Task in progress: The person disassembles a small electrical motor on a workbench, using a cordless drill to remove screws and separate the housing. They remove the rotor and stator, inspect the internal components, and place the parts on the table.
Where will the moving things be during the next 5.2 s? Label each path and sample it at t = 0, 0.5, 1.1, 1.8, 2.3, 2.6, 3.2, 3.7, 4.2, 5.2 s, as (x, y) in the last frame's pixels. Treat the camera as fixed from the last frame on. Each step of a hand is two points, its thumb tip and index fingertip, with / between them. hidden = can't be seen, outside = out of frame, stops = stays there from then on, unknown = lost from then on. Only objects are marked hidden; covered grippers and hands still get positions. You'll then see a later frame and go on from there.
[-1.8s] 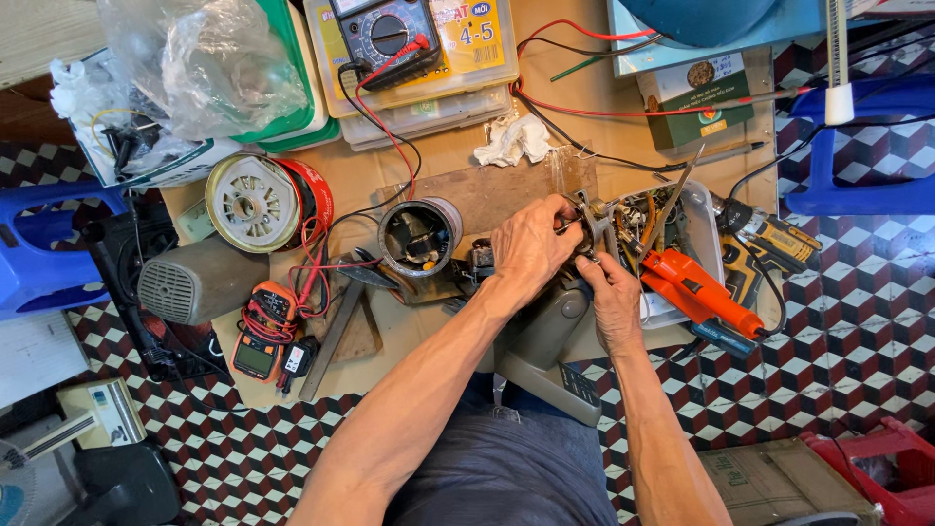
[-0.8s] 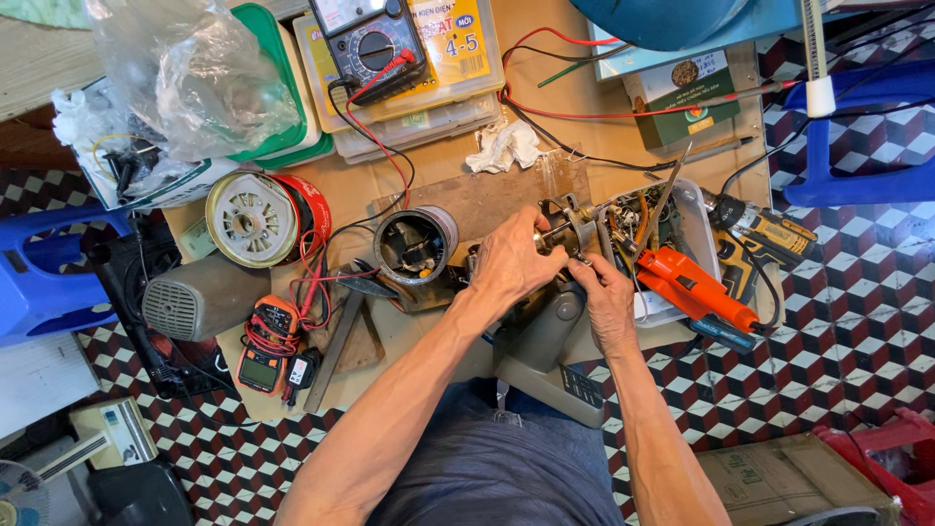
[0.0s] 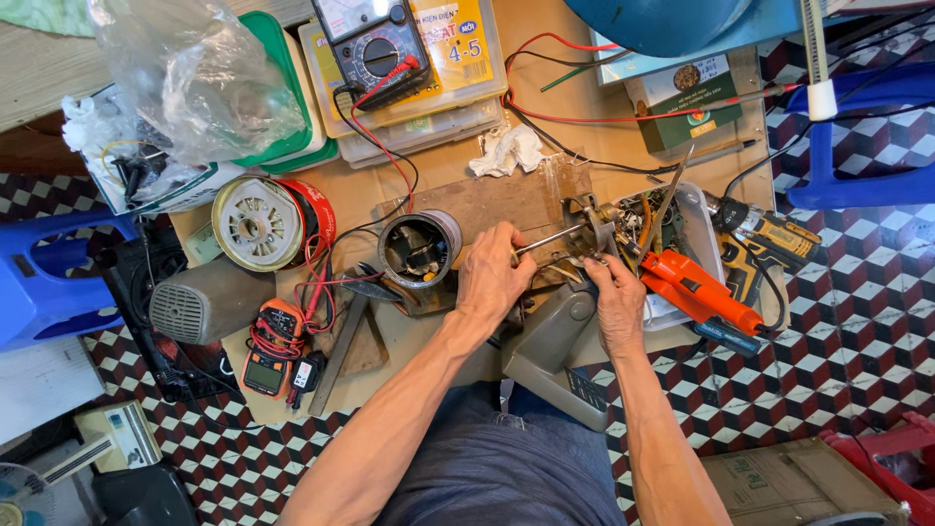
metal rotor with long shaft: (513, 256) (414, 274) (407, 268) (407, 266) (324, 237) (304, 231) (331, 223) (328, 214) (317, 227) (317, 227)
open round tin can: (419, 248) (419, 248) (419, 248) (412, 251) (333, 216) (311, 207) (326, 201) (333, 197) (325, 210) (325, 210)
metal motor end housing with pivot stub: (592, 229) (580, 226) (561, 222) (556, 219) (554, 216) (554, 214) (555, 212) (561, 218) (550, 225) (563, 223)
motor stator with copper windings: (478, 279) (478, 279) (478, 279) (478, 279) (478, 279) (478, 279) (478, 279) (478, 279) (478, 279) (498, 277)
left hand: (528, 254)/(516, 240) (431, 275)/(416, 269) (421, 272)/(399, 245) (436, 293)/(380, 209) (359, 252)/(278, 190) (338, 242)/(258, 183) (361, 229)/(278, 186) (359, 219)/(287, 176) (459, 302)/(436, 270) (483, 305)/(489, 246)
right hand: (590, 261)/(580, 255) (581, 256)/(578, 253) (569, 259)/(570, 259) (566, 251)/(573, 247) (565, 251)/(573, 247) (566, 249)/(571, 245) (566, 246)/(568, 243) (576, 252)/(578, 246) (577, 256)/(577, 244) (546, 317)/(584, 291)

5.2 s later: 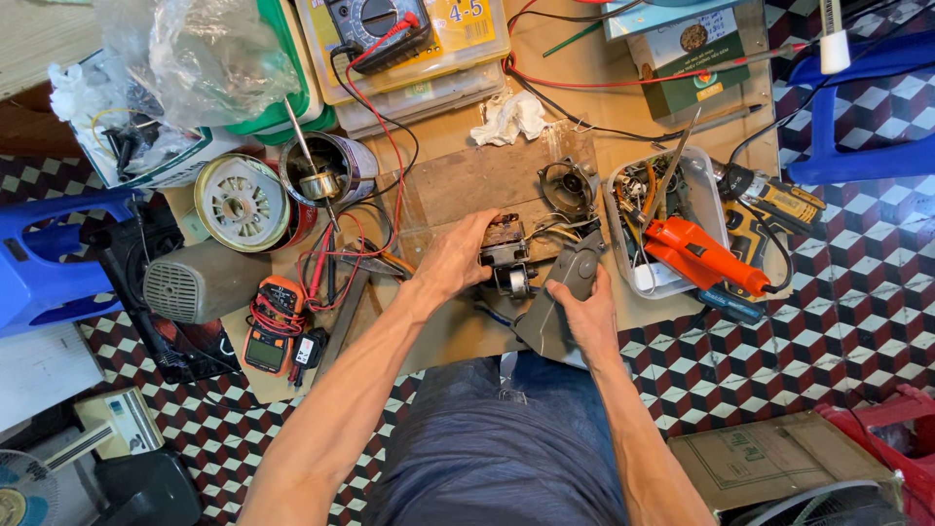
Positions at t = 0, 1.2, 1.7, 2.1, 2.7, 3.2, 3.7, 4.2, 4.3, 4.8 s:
metal motor end housing with pivot stub: (567, 190) (485, 168) (491, 176) (482, 185) (470, 191) (454, 187) (465, 188) (472, 194) (473, 191) (478, 188)
gray plastic fan stand: (560, 307) (514, 287) (517, 292) (524, 293) (519, 308) (504, 305) (511, 305) (519, 304) stops
motor stator with copper windings: (503, 244) (424, 231) (406, 237) (405, 221) stops
left hand: (487, 274)/(493, 213) (418, 255)/(416, 198) (427, 261)/(404, 213) (508, 258)/(487, 242) (514, 223)/(472, 223) (473, 191)/(440, 211) (467, 185)/(462, 184) (449, 194)/(458, 180) (448, 178)/(458, 162) (507, 206)/(463, 148)
right hand: (551, 285)/(587, 259) (491, 267)/(535, 237) (495, 274)/(527, 251) (500, 277)/(525, 254) (495, 284)/(523, 270) (483, 285)/(506, 257) (492, 274)/(508, 251) (508, 234)/(514, 214) stops

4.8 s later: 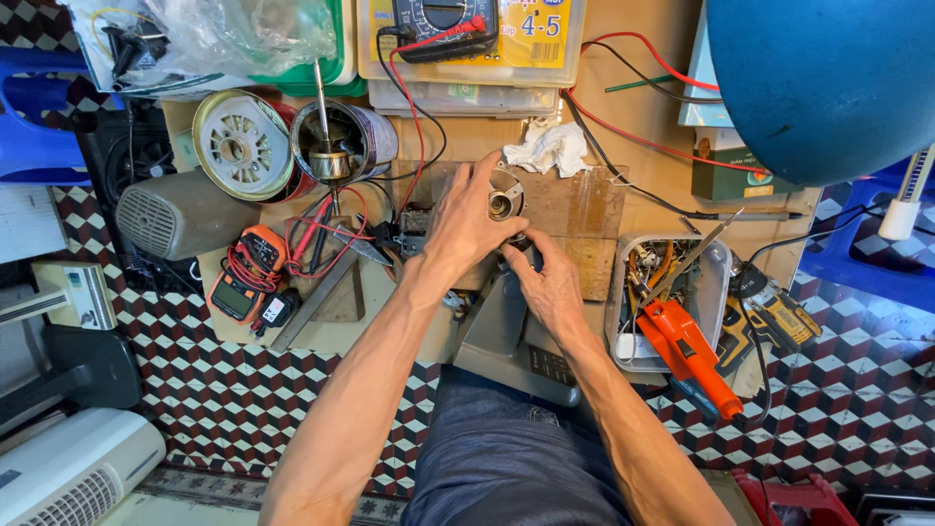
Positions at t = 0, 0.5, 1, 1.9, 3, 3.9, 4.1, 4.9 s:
metal motor end housing with pivot stub: (498, 197) (497, 198) (498, 194) (501, 186) (506, 178) (484, 161) (488, 162) (526, 166)
gray plastic fan stand: (504, 330) (496, 332) (504, 330) (502, 323) (507, 321) (525, 336) (525, 336) (533, 333)
left hand: (522, 226)/(494, 149) (515, 226)/(506, 154) (523, 213)/(494, 151) (524, 214)/(485, 161) (523, 191)/(495, 174) (492, 141)/(462, 162) (501, 146)/(474, 150) (550, 173)/(524, 120)
right hand: (510, 249)/(520, 232) (508, 248)/(515, 238) (507, 245)/(515, 234) (516, 264)/(528, 237) (500, 253)/(526, 226) (510, 273)/(542, 248) (511, 274)/(542, 250) (581, 253)/(608, 208)

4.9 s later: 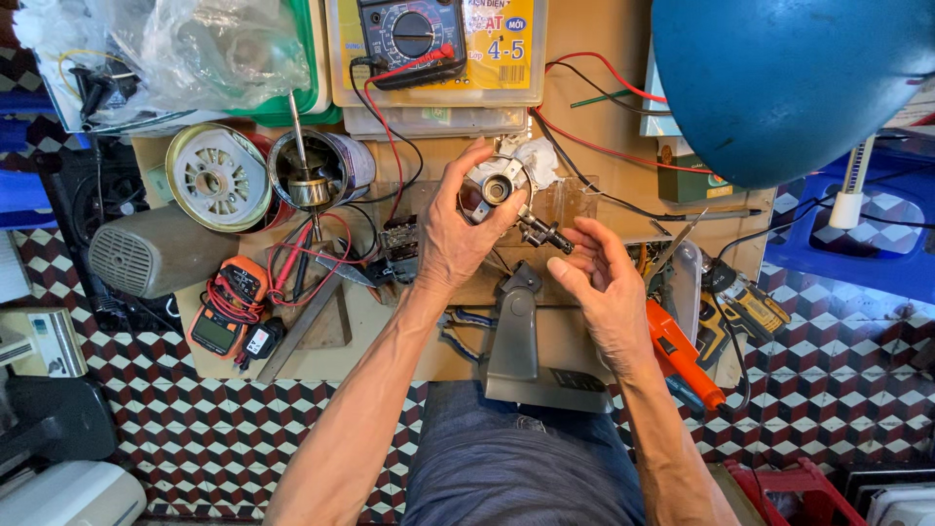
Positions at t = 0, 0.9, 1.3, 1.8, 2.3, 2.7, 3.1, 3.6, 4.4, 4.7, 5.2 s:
metal motor end housing with pivot stub: (497, 191) (514, 188) (508, 193) (511, 190) (510, 191) (506, 200) (506, 207) (514, 210) (512, 207) (508, 207) (510, 217)
left hand: (521, 196)/(491, 148) (516, 185)/(495, 154) (523, 177)/(488, 166) (531, 185)/(488, 158) (539, 195)/(489, 160) (526, 183)/(487, 168) (525, 188)/(484, 182) (531, 202)/(488, 181) (528, 207)/(491, 170) (532, 209)/(494, 166) (512, 198)/(488, 182)
right hand: (557, 268)/(578, 223) (552, 246)/(581, 201) (549, 246)/(577, 203) (561, 234)/(572, 209) (561, 247)/(571, 216) (550, 256)/(576, 204) (554, 247)/(574, 205) (573, 233)/(579, 207) (566, 246)/(580, 205) (564, 252)/(581, 210) (557, 256)/(574, 210)

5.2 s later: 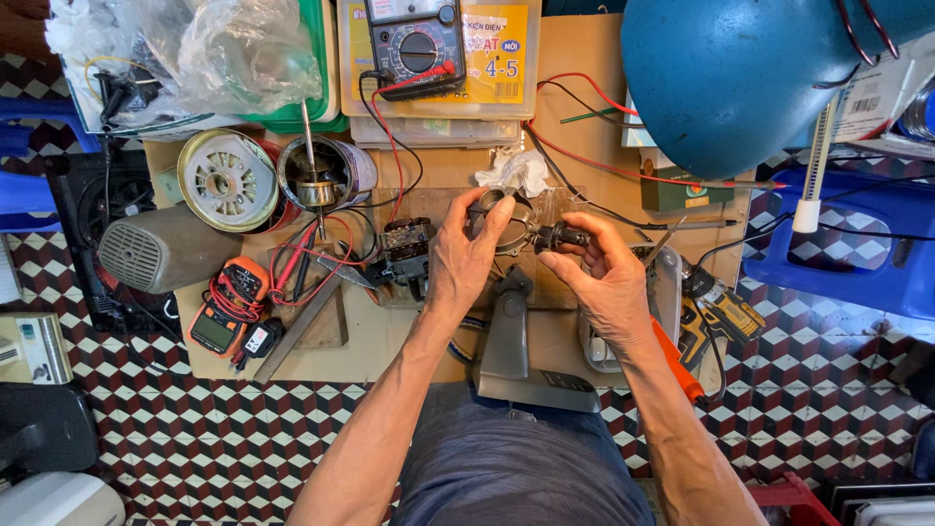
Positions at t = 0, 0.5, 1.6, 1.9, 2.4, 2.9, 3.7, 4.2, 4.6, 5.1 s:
metal motor end housing with pivot stub: (505, 222) (505, 226) (498, 224) (501, 232) (492, 237) stops
gray plastic fan stand: (513, 348) (513, 348) (513, 366) (511, 364) (507, 356) (493, 361) (487, 361) (488, 359) (487, 360) (465, 379)
motor stator with copper windings: (408, 247) (408, 247) (408, 247) (408, 247) (408, 247) (403, 263) (415, 261) (420, 259) (416, 265) (380, 338)
left hand: (507, 205)/(484, 192) (491, 198)/(484, 194) (495, 207)/(479, 201) (501, 222)/(478, 206) (493, 255)/(459, 222) (438, 298)/(371, 248) (419, 289)/(409, 230) (420, 288)/(418, 223) (418, 289)/(405, 234) (393, 350)/(358, 311)
right hand: (548, 261)/(565, 218) (543, 261)/(559, 210) (496, 355)/(525, 327) (495, 354)/(524, 328) (486, 342)/(521, 316) (476, 341)/(508, 318) (473, 337)/(513, 317) (474, 336)/(505, 322) (470, 338)/(510, 317) (457, 353)/(493, 327)

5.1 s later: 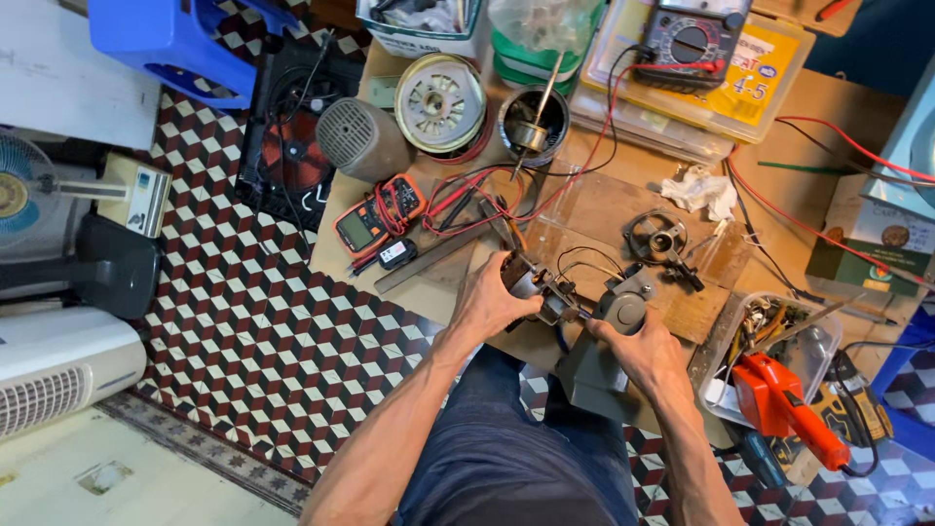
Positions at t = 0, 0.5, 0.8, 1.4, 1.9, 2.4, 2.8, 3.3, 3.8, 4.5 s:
gray plastic fan stand: (606, 348) (557, 350) (522, 316) (530, 316) (554, 336) (532, 349) (539, 360) (564, 351) (587, 352) (605, 365)
motor stator with copper windings: (529, 283) (472, 306) (434, 277) (449, 298) (487, 285) (494, 279) (497, 276) (500, 278) (497, 277) (543, 283)
left hand: (539, 299)/(512, 254) (483, 322)/(453, 291) (443, 291)/(409, 259) (455, 307)/(425, 292) (490, 304)/(471, 254) (496, 299)/(489, 248) (500, 300)/(492, 244) (503, 299)/(493, 246) (494, 299)/(491, 242) (566, 279)/(565, 239)
right hand: (593, 327)/(623, 322) (535, 332)/(567, 314) (497, 300)/(525, 285) (498, 295)/(537, 271) (534, 311)/(582, 310) (526, 313)/(555, 332) (517, 326)/(565, 326) (527, 328)/(571, 310) (539, 334)/(582, 310) (681, 380)/(730, 366)

